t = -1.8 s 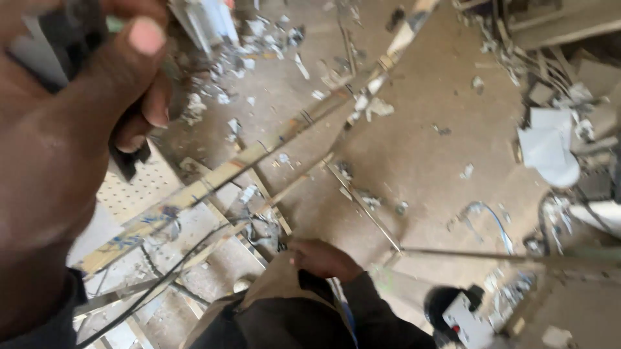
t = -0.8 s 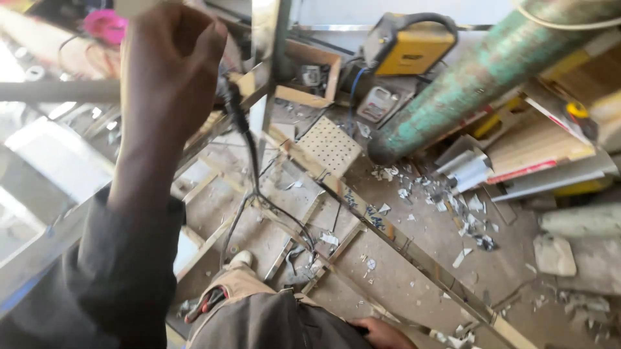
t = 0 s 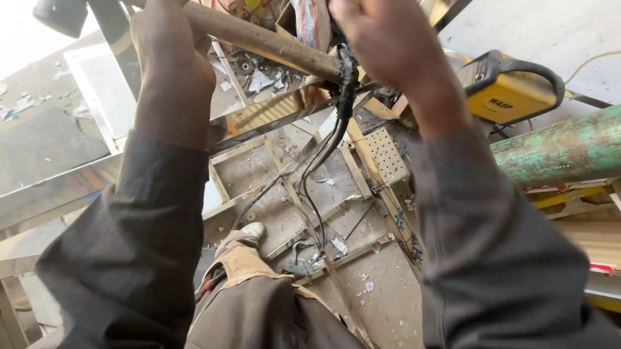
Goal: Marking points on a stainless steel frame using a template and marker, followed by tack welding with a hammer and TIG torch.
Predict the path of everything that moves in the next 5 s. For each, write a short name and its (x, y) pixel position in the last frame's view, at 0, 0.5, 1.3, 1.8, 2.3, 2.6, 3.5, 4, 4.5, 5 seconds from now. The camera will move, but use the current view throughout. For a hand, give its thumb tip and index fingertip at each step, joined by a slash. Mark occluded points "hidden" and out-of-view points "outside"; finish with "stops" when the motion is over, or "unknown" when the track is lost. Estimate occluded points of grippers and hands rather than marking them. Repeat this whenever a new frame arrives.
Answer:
ball-peen hammer with wooden handle: (199, 19) outside hidden hidden hidden hidden hidden hidden hidden hidden
TIG torch with pink nozzle and yellow cap: (347, 66) (319, 29) (545, 199) hidden hidden hidden hidden hidden hidden hidden
left hand: outside/(174, 5) outside (322, 47)/outside unknown
right hand: (342, 18)/(330, 3) (304, 54)/(306, 1) (607, 290)/outside unknown

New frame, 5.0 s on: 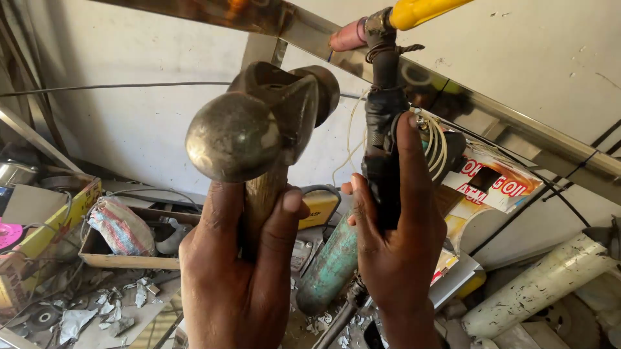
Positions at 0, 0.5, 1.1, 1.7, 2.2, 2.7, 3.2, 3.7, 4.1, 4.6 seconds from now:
ball-peen hammer with wooden handle: (267, 145) (253, 147) (251, 148) (252, 149) (249, 151) (255, 148) (258, 146) (195, 202) (238, 133) (255, 176)
TIG torch with pink nozzle and yellow cap: (386, 126) (403, 129) (389, 128) (383, 128) (397, 128) (386, 129) (383, 129) (390, 131) (589, 193) (496, 188)
left hand: (292, 199)/(276, 181) (284, 200)/(268, 179) (279, 200)/(266, 181) (277, 201)/(264, 175) (277, 202)/(267, 194) (280, 197)/(268, 168) (283, 200)/(240, 132) (256, 228)/(277, 232) (269, 171)/(254, 161) (281, 211)/(274, 191)
right hand: (358, 178)/(408, 125) (368, 174)/(436, 115) (358, 179)/(415, 126) (357, 178)/(409, 126) (364, 175)/(433, 118) (355, 178)/(414, 125) (360, 182)/(402, 129) (366, 181)/(422, 131) (522, 224)/(590, 235) (447, 225)/(575, 189)

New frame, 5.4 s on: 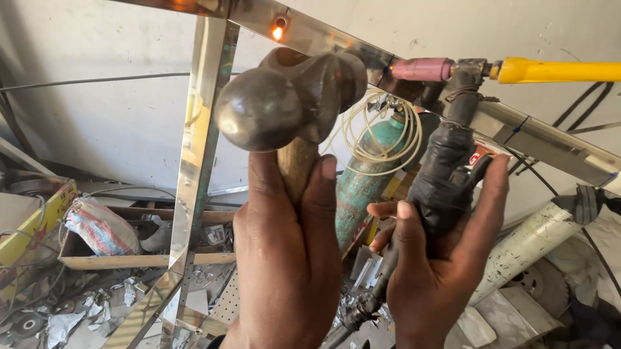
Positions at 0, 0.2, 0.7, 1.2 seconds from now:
ball-peen hammer with wooden handle: (296, 126) (310, 131) (326, 146) (289, 141)
TIG torch with pink nozzle and yellow cap: (444, 170) (440, 171) (422, 174) (436, 172)
left hand: (323, 171)/(295, 123) (338, 173)/(311, 129) (350, 194)/(327, 133) (320, 188)/(292, 134)
right hand: (410, 204)/(503, 164) (401, 208)/(492, 164) (380, 204)/(458, 173) (396, 205)/(484, 169)

